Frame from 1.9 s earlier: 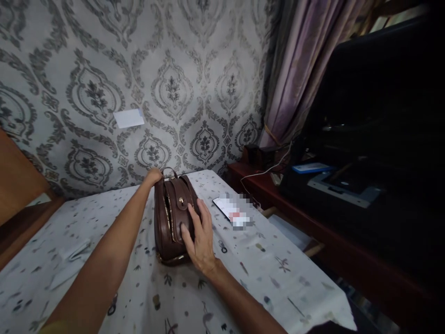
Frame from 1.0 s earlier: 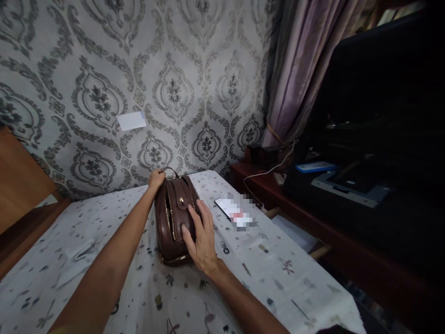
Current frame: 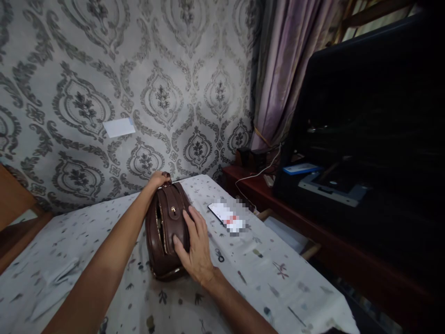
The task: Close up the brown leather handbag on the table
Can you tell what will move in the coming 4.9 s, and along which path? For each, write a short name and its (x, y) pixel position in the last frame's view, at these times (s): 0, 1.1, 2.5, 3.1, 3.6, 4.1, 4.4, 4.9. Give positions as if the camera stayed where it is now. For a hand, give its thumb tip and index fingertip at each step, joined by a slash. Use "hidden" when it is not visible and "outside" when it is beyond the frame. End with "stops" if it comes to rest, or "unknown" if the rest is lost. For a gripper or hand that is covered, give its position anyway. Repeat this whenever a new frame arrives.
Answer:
left hand: (172, 175)/(170, 174) (172, 177)/(169, 178) (172, 176)/(168, 177) (160, 185)/(158, 186) (158, 184)/(157, 186) stops
right hand: (178, 235)/(183, 211) (165, 198)/(169, 189) (162, 198)/(170, 190) (161, 199)/(162, 185) (147, 214)/(151, 201) (147, 215)/(152, 204) (143, 200)/(151, 192) (145, 201)/(152, 194)

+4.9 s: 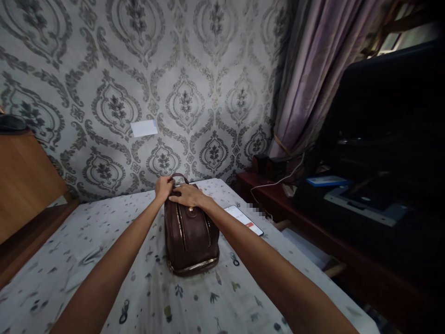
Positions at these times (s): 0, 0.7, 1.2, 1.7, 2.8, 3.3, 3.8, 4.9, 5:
left hand: (174, 181)/(174, 185) (179, 181)/(178, 182) (188, 182)/(184, 182) (187, 181)/(184, 182) (177, 184)/(174, 186) (174, 182)/(174, 183) (175, 182)/(176, 181) (189, 182)/(186, 183) (189, 181)/(186, 183)
right hand: (165, 198)/(170, 193) (167, 198)/(171, 191) (173, 195)/(180, 189) (171, 196)/(180, 190) (172, 198)/(173, 192) (171, 198)/(172, 190) (171, 197)/(172, 191) (180, 198)/(184, 198) (180, 197)/(185, 197)

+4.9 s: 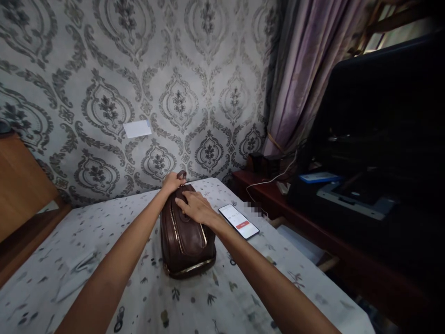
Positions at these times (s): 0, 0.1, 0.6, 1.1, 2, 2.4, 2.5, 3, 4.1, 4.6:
left hand: (185, 182)/(182, 183) (185, 181)/(182, 183) (186, 181)/(182, 184) (187, 183)/(182, 186) (169, 186)/(166, 187) (169, 187)/(166, 189) (169, 188)/(165, 190) (186, 188)/(185, 186) (183, 188)/(179, 187) (170, 187)/(165, 191)
right hand: (175, 199)/(180, 198) (175, 198)/(180, 198) (176, 197)/(181, 198) (175, 197)/(180, 197) (167, 211)/(169, 200) (167, 211)/(170, 201) (167, 211)/(169, 201) (178, 212)/(185, 197) (180, 213)/(182, 197) (171, 222)/(171, 209)

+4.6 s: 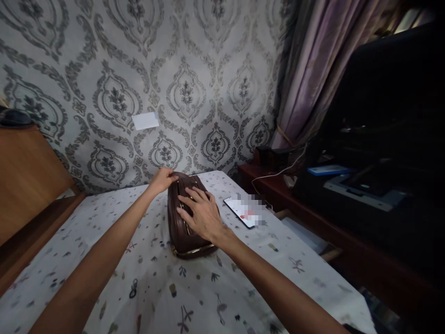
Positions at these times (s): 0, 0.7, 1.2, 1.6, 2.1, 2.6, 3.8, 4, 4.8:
left hand: (177, 177)/(172, 181) (184, 181)/(184, 178) (197, 178)/(193, 181) (199, 180)/(193, 183) (190, 185)/(189, 181) (180, 183)/(174, 188) (200, 187)/(196, 186) (201, 183)/(197, 187) (204, 189)/(195, 192)
right hand: (179, 208)/(179, 197) (184, 208)/(186, 192) (191, 211)/(194, 192) (191, 210)/(194, 193) (191, 212)/(189, 194) (189, 214)/(184, 200) (198, 222)/(199, 203) stops

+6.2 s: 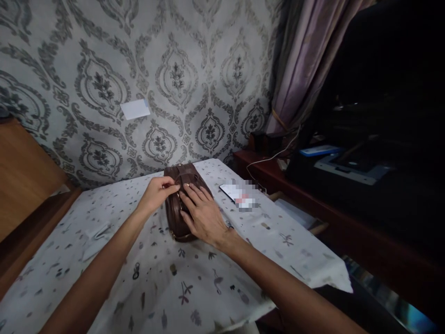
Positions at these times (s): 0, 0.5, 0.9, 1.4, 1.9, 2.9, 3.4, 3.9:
left hand: (179, 186)/(174, 191) (197, 175)/(193, 178) (197, 176)/(193, 179) (196, 175)/(194, 178) (197, 175)/(195, 177) (196, 183)/(195, 181) (193, 178)/(193, 179) (193, 178)/(194, 177)
right hand: (183, 210)/(178, 193) (194, 201)/(192, 187) (199, 195)/(196, 183) (204, 194)/(196, 186) (204, 197)/(199, 182) (206, 205)/(196, 193) (192, 207)/(194, 182) (195, 196)/(190, 187)

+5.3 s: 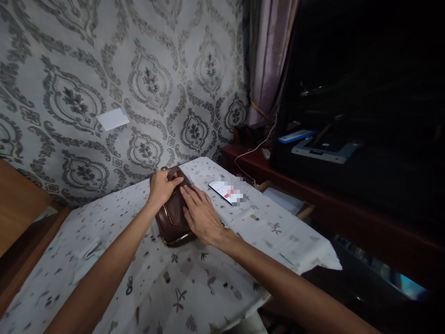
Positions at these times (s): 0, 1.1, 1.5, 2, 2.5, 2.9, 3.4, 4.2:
right hand: (186, 207)/(180, 188) (184, 204)/(178, 186) (181, 211)/(175, 195) (169, 217)/(162, 203) (169, 215)/(162, 200) (169, 216)/(163, 197) (169, 217)/(162, 198) (168, 218)/(163, 202)

